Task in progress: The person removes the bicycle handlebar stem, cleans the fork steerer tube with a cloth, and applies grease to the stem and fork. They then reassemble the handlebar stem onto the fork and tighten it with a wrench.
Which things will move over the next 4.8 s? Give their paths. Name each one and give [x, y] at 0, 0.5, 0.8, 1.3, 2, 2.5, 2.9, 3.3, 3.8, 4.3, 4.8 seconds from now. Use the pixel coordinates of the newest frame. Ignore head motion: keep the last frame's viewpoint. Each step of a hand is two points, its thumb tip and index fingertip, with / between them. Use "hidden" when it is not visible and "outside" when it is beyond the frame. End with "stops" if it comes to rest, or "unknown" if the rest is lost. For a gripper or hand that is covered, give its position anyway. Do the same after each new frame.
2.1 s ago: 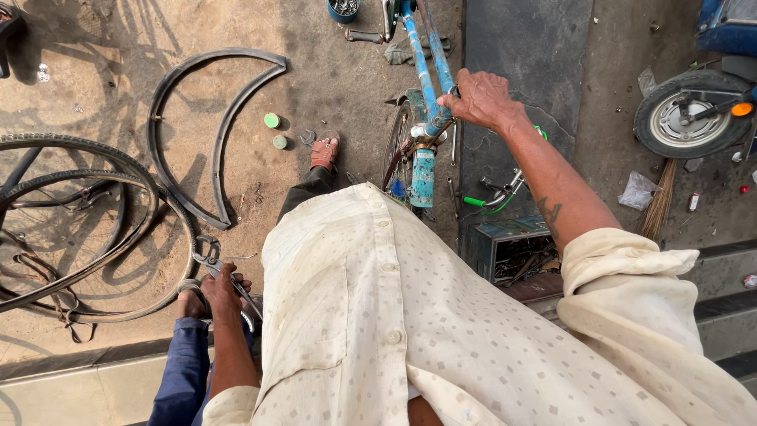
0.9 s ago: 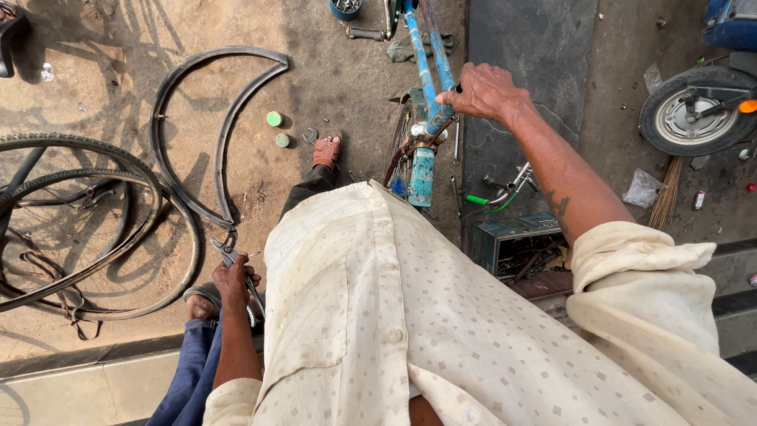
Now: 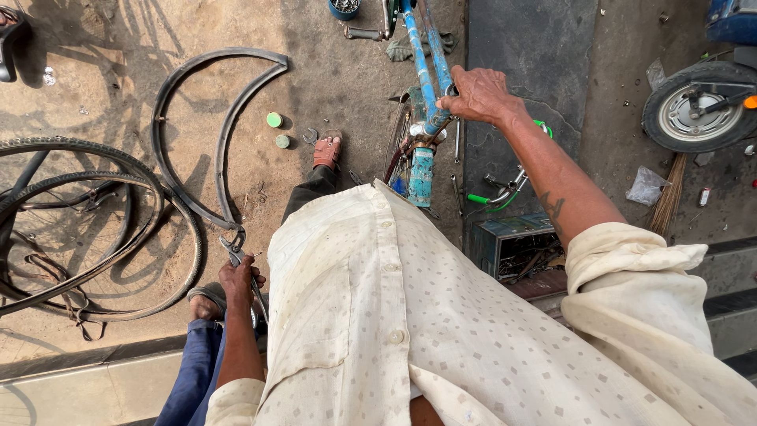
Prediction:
metal slip-joint pliers: [240, 259] [239, 250] [240, 249] [244, 253] [243, 251] [246, 253] [246, 246] stops
right hand: [432, 109]/[456, 95] [432, 106]/[461, 98] [450, 116]/[431, 90] [437, 116]/[449, 99] [453, 104]/[430, 88] [434, 109]/[459, 105] [449, 112]/[436, 90] [451, 110]/[430, 93] [454, 111]/[436, 93] [448, 109]/[432, 94] [444, 110]/[430, 91]

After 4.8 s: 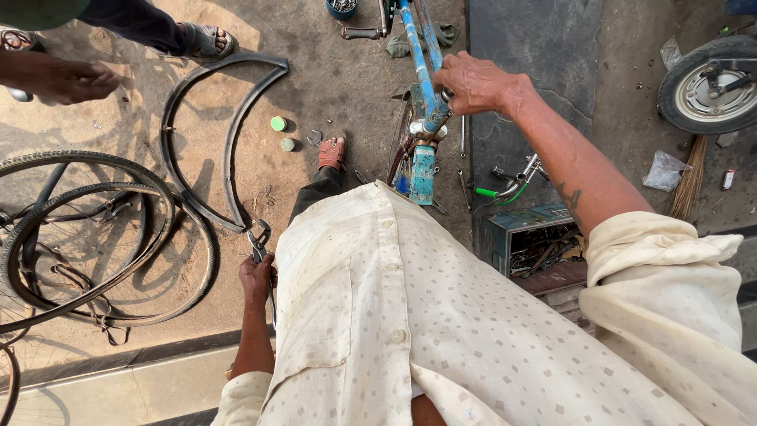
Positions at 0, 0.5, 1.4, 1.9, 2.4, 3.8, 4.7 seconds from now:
right hand: [445, 104]/[429, 86] [434, 102]/[453, 84] [431, 100]/[433, 59] [430, 104]/[419, 86] [426, 95]/[419, 73] [442, 103]/[426, 87] [422, 97]/[426, 74]

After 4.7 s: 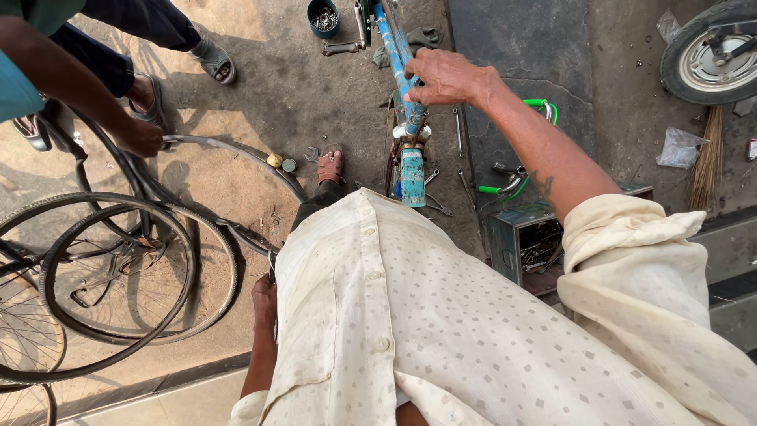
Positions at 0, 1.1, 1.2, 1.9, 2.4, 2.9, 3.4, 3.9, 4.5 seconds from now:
left hand: [281, 275]/[279, 271] [279, 274]/[274, 265] [280, 275]/[278, 269] [283, 273]/[282, 268] [289, 277]/[288, 274] [287, 278]/[286, 279] [282, 276]/[281, 276] [285, 287]/[285, 286] [288, 285]/[290, 280]
right hand: [404, 101]/[405, 79] [408, 88]/[429, 80] [416, 95]/[432, 89] [408, 95]/[408, 74] [416, 74]/[430, 76] [500, 60]/[472, 73] [484, 40]/[463, 51] [404, 85]/[428, 69] [419, 81]/[405, 75]

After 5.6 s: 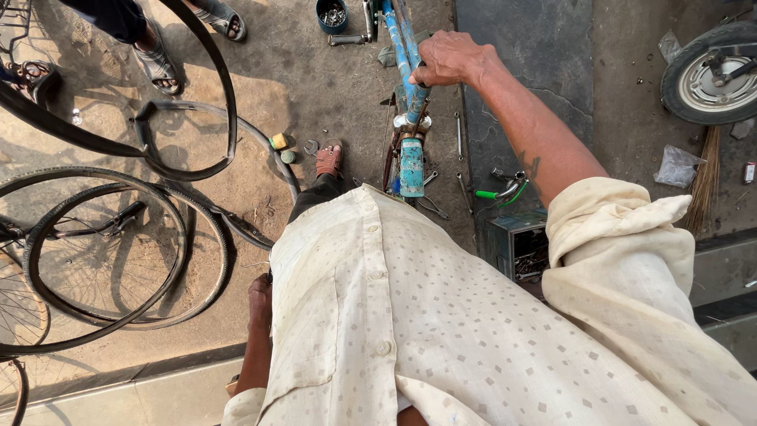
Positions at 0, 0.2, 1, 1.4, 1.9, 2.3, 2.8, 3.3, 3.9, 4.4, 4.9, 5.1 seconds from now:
metal slip-joint pliers: hidden hidden hidden [276, 267] [301, 304] [293, 310] [271, 277] [245, 266] [267, 268] [277, 263] [283, 256] [282, 257]
round metal headset bearing ring: [423, 75] [425, 76] [424, 75] [431, 71] [452, 85] [465, 106] [452, 105] [457, 110] [441, 90] [433, 81] stops
left hand: [281, 273]/[279, 272] [280, 270]/[278, 273] [282, 273]/[281, 274] [285, 274]/[282, 279] [307, 311]/[304, 318] [299, 315]/[299, 323] [281, 278]/[276, 288] [256, 266]/[252, 273] [277, 272]/[274, 280] [286, 264]/[285, 274] [290, 264]/[290, 264] [286, 266]/[285, 264]
right hand: [413, 83]/[432, 74] [421, 85]/[404, 78] [421, 88]/[407, 74] [427, 78]/[413, 59] [473, 71]/[469, 81] [457, 108]/[481, 108] [449, 121]/[446, 92] [448, 120]/[465, 102] [448, 96]/[436, 80] [442, 90]/[430, 81] [434, 87]/[428, 73] [432, 86]/[426, 67]

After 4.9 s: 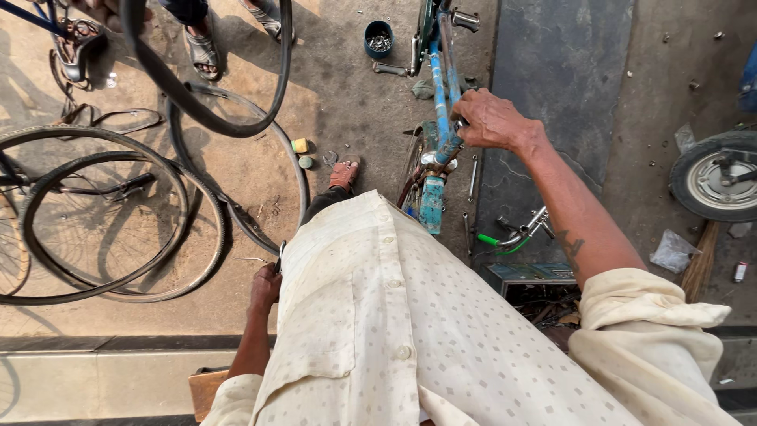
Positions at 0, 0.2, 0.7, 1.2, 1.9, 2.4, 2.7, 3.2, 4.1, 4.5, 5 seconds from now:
metal slip-joint pliers: [280, 259] [279, 260] hidden hidden hidden hidden hidden [264, 192] [436, 235] [422, 305] [423, 286]
round metal headset bearing ring: [462, 124] [461, 124] [457, 121] [455, 126] [454, 125] [485, 102] [539, 151] [494, 185] [430, 279] [421, 342] [516, 318]
left hand: [285, 269]/[285, 269] [281, 270]/[280, 268] [281, 265]/[285, 261] [278, 269]/[280, 267] [274, 259]/[280, 255] [271, 262]/[272, 258] [265, 253]/[278, 256] [291, 199]/[288, 203] [352, 170]/[356, 166] [220, 208]/[219, 203] [289, 177]/[289, 169]
right hand: [464, 133]/[461, 119] [463, 132]/[460, 114] [454, 128]/[450, 113] [446, 127]/[461, 118] [442, 135]/[450, 119] [473, 118]/[478, 87] [539, 180]/[563, 123] [507, 178]/[493, 169] [431, 252]/[428, 259] [429, 314]/[424, 329] [501, 333]/[537, 322]

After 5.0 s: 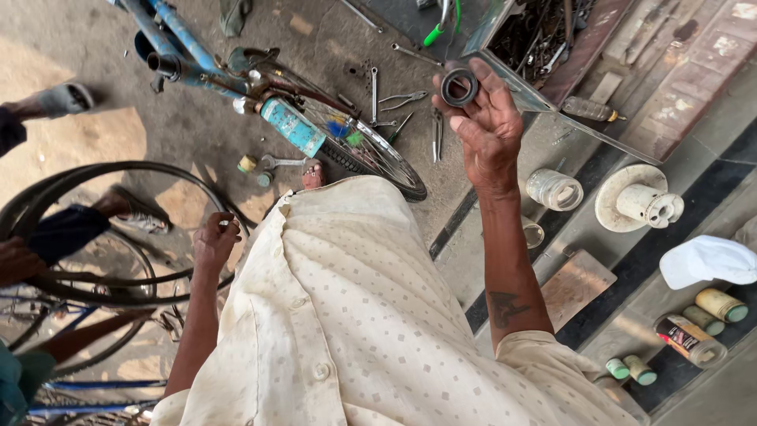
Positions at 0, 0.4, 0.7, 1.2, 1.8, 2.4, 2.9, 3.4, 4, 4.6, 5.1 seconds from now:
round metal headset bearing ring: [459, 88] [486, 94] [505, 138] [490, 197] [452, 253] [458, 208] [467, 197] [458, 148] [458, 148] [458, 148] hidden
blue bicycle frame: [172, 35] [172, 35] [172, 35] [172, 35] [172, 35] [172, 35] [172, 35] [172, 35] [17, 43] outside outside
front wheel and fork with turquoise mudguard: [293, 127] [293, 127] [293, 127] [293, 127] [293, 127] [283, 138] [297, 150] [290, 134] [311, 118] [294, 117] [307, 114]
left hand: [236, 220]/[232, 213] [232, 195]/[230, 189] [238, 230]/[237, 222] [238, 228]/[237, 221] [263, 170]/[266, 166] [261, 172]/[215, 157] [248, 186]/[194, 184] [313, 178]/[281, 152] [230, 73]/[221, 51] [171, 31]/[219, 26] [186, 43]/[222, 47]
right hand: [458, 122]/[475, 67] [460, 135]/[524, 74] [459, 182]/[551, 160] [440, 246]/[527, 236] [444, 258]/[459, 240] [455, 206]/[457, 196] [459, 191]/[463, 195] [349, 170]/[356, 144] [321, 151]/[330, 101] [299, 152]/[296, 97] [323, 145]/[313, 97]

